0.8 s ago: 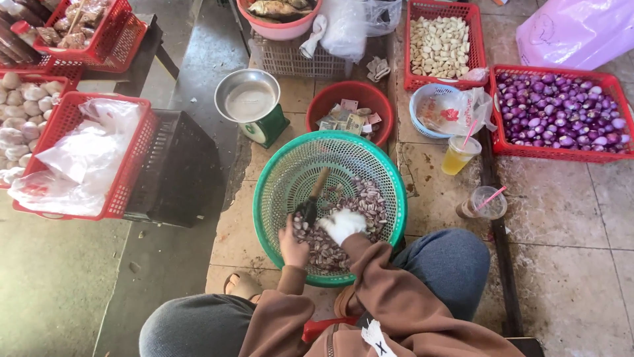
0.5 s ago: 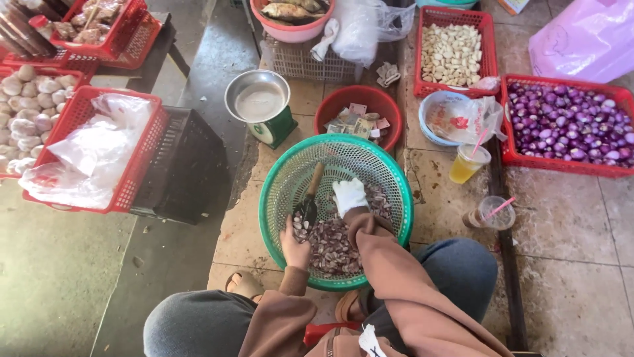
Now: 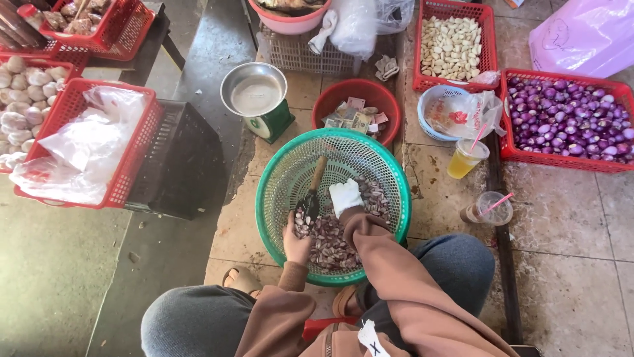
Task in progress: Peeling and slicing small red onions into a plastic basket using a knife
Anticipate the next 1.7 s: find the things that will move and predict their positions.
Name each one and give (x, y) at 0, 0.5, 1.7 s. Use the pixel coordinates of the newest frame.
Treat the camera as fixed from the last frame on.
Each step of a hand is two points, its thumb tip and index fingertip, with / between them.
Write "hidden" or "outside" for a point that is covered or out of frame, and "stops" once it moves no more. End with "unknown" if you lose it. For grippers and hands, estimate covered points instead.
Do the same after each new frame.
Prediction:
right hand: (334, 199)/(336, 194) (323, 203)/(317, 205) (309, 231)/(317, 222)

